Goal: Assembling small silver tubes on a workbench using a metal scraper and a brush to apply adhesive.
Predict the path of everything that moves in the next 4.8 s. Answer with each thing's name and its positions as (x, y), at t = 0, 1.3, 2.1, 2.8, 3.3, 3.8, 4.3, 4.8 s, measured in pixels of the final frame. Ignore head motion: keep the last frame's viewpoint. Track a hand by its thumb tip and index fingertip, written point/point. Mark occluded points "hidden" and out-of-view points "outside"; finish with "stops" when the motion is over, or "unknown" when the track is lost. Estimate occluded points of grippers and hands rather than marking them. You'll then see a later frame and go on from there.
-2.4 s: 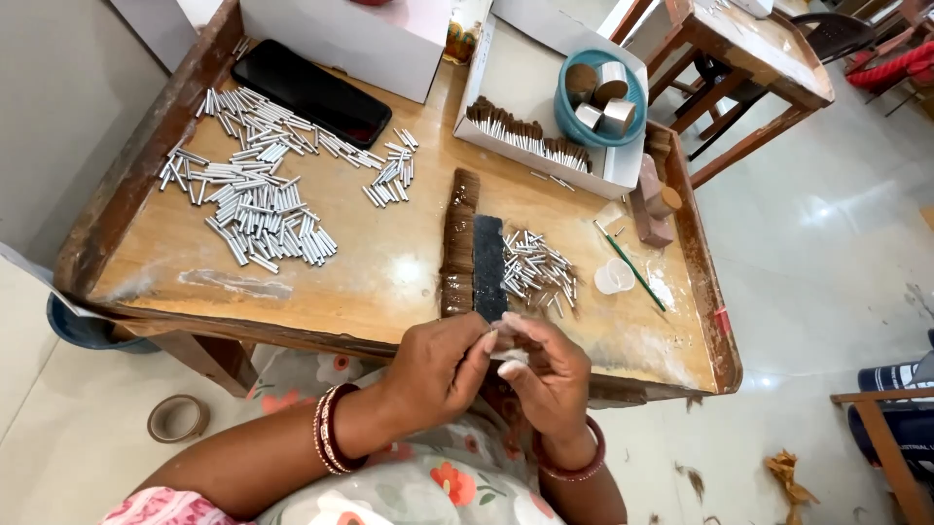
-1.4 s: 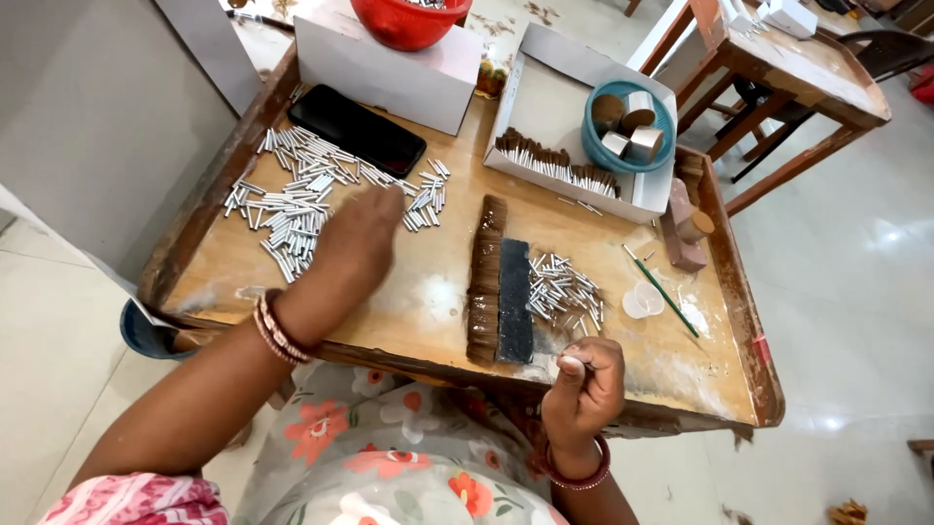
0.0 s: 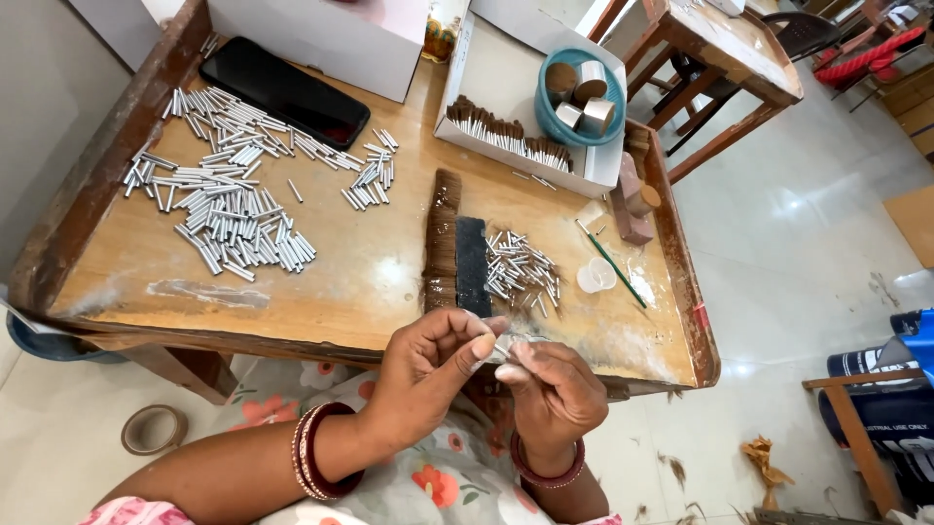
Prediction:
small silver tube: (295, 190) (295, 190) (295, 190) (295, 190) (295, 190) (353, 233) (419, 282) (494, 339)
small tuft of brown bristles: hidden hidden hidden (482, 349) (476, 340) (530, 353) (529, 348) (511, 343)
left hand: (483, 344)/(489, 340) (456, 333)/(437, 260) (437, 338)/(429, 325) (480, 347)/(468, 352) (473, 348)/(460, 354) (331, 226)/(347, 213) (356, 223)/(371, 212) (483, 315)/(486, 324)
right hand: (503, 361)/(525, 349) (469, 340)/(483, 319) (450, 326)/(454, 317) (490, 345)/(490, 341) (470, 362)/(482, 335) (517, 348)/(519, 341) (516, 342)/(519, 337) (522, 350)/(518, 344)

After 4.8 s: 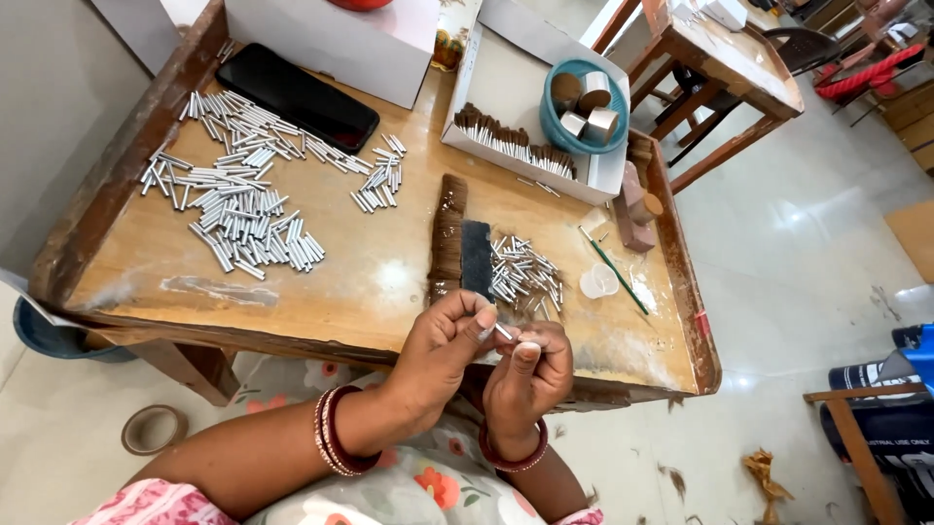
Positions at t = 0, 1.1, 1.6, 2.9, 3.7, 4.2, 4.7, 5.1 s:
small tuft of brown bristles: hidden hidden hidden hidden hidden (484, 346) (522, 362) (526, 352)
left hand: (489, 313)/(492, 322) (482, 333)/(486, 335) (489, 341)/(494, 342) (431, 315)/(398, 244) (437, 347)/(438, 334) (479, 347)/(464, 353) (442, 309)/(432, 301) (266, 174)/(264, 168)
right hand: (528, 348)/(523, 343) (504, 356)/(526, 348) (502, 353)/(517, 349) (464, 346)/(478, 335) (476, 334)/(480, 327) (489, 353)/(496, 342) (506, 356)/(508, 350) (512, 345)/(517, 342)

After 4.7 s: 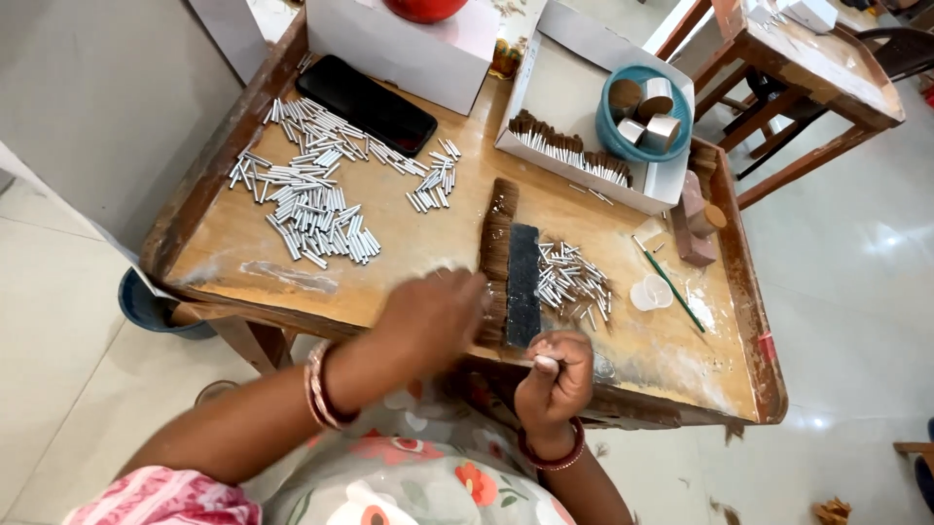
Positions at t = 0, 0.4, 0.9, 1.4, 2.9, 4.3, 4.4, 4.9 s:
small silver tube: hidden hidden hidden (549, 338) (550, 363) hidden hidden hidden
left hand: (480, 306)/(471, 298) (321, 167)/(321, 161) (402, 184)/(406, 181) (535, 325)/(538, 326) (536, 358)/(541, 357) (462, 342)/(466, 308) (470, 343)/(470, 321) (476, 343)/(472, 325)
right hand: (542, 357)/(544, 352) (549, 347)/(554, 345) (544, 344)/(548, 342) (574, 359)/(570, 352) (550, 367)/(565, 362) (480, 336)/(485, 334) (484, 337)/(489, 331) (539, 345)/(545, 336)

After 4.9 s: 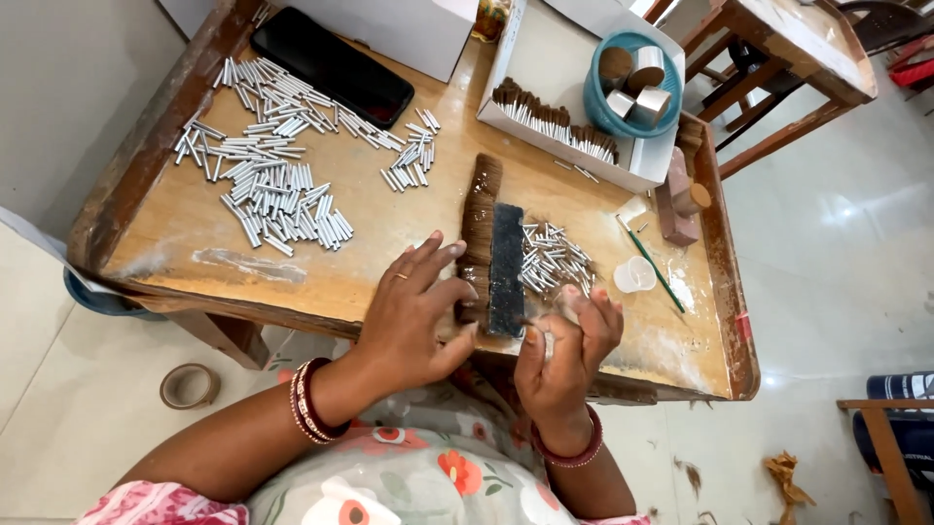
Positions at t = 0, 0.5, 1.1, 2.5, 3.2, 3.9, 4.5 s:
small tuft of brown bristles: (531, 327) (520, 338) (569, 342) (549, 345) hidden hidden hidden
left hand: (467, 325)/(464, 306) (517, 340)/(505, 343) (322, 181)/(326, 172) (527, 324)/(530, 329) (522, 335)/(523, 336) (493, 319)/(477, 236) (444, 296)/(442, 229)
right hand: (533, 327)/(539, 318) (514, 349)/(526, 330) (557, 334)/(560, 331) (550, 345)/(568, 343) (536, 347)/(551, 343) (546, 305)/(565, 282) (483, 335)/(496, 322)

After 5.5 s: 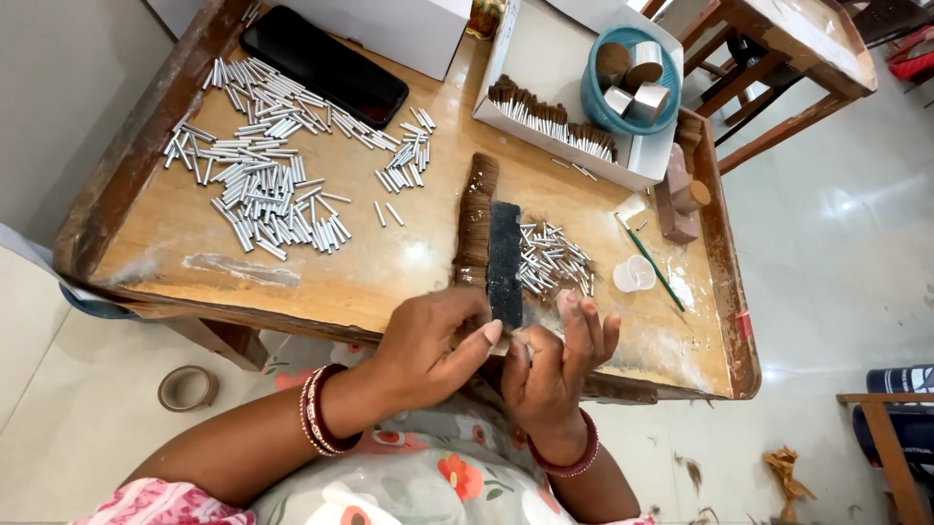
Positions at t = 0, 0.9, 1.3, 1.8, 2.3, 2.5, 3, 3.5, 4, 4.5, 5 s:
small silver tube: (379, 214) hidden hidden (519, 326) (526, 338) (529, 339) (527, 345) hidden hidden hidden hidden
small tuft of brown bristles: (511, 337) (566, 340) (554, 331) (533, 331) hidden hidden hidden hidden hidden hidden hidden
left hand: (489, 333)/(480, 319) (393, 216)/(399, 199) (486, 281)/(491, 271) (504, 309)/(509, 312) (509, 326)/(513, 325) (507, 327)/(511, 325) (509, 336)/(512, 338) (478, 320)/(468, 228) (472, 303)/(461, 239) (449, 326)/(451, 295) (469, 331)/(465, 303)
right hand: (519, 336)/(529, 327) (555, 333)/(556, 328) (545, 329)/(542, 324) (543, 340)/(543, 331) (519, 346)/(540, 335) (526, 350)/(550, 341) (521, 347)/(533, 341) (550, 295)/(568, 279) (493, 328)/(510, 314) (466, 314)/(470, 307) (517, 329)/(525, 319)

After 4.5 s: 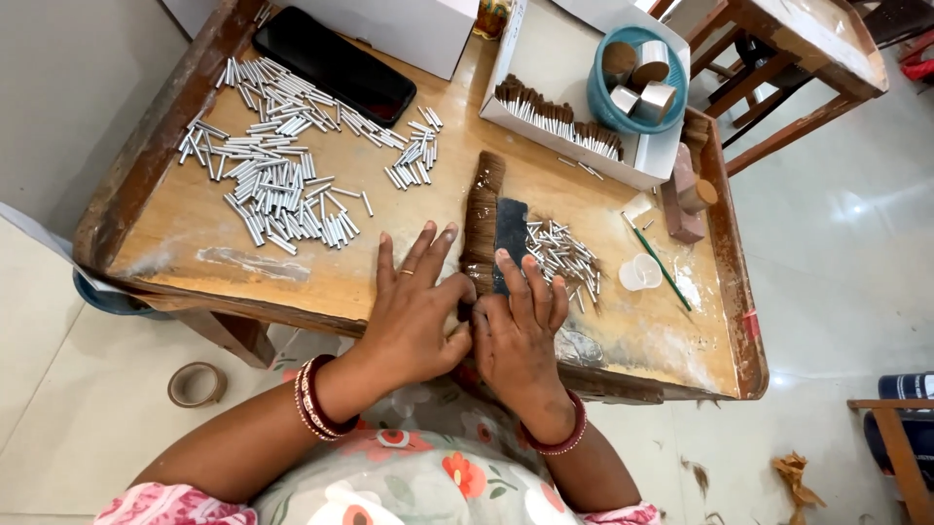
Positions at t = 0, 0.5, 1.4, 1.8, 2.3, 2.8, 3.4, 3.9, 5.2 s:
small silver tube: (366, 203) (366, 203) hidden hidden (549, 323) (554, 325) (570, 345) (561, 347) hidden
small tuft of brown bristles: hidden (526, 326) (572, 353) (577, 347) (556, 335) (558, 331) hidden hidden hidden
left hand: (461, 325)/(464, 293) (482, 330)/(479, 301) (431, 244)/(450, 226) (405, 195)/(403, 178) (532, 299)/(535, 301) (525, 309)/(530, 313) (538, 336)/(543, 332) (528, 333)/(534, 331) (332, 327)/(339, 305)
right hand: (478, 313)/(482, 307) (529, 328)/(537, 319) (559, 345)/(561, 340) (566, 335)/(567, 331) (569, 343)/(563, 334) (566, 341)/(565, 330) (554, 345)/(573, 343) (549, 356)/(576, 346) (684, 311)/(692, 301)

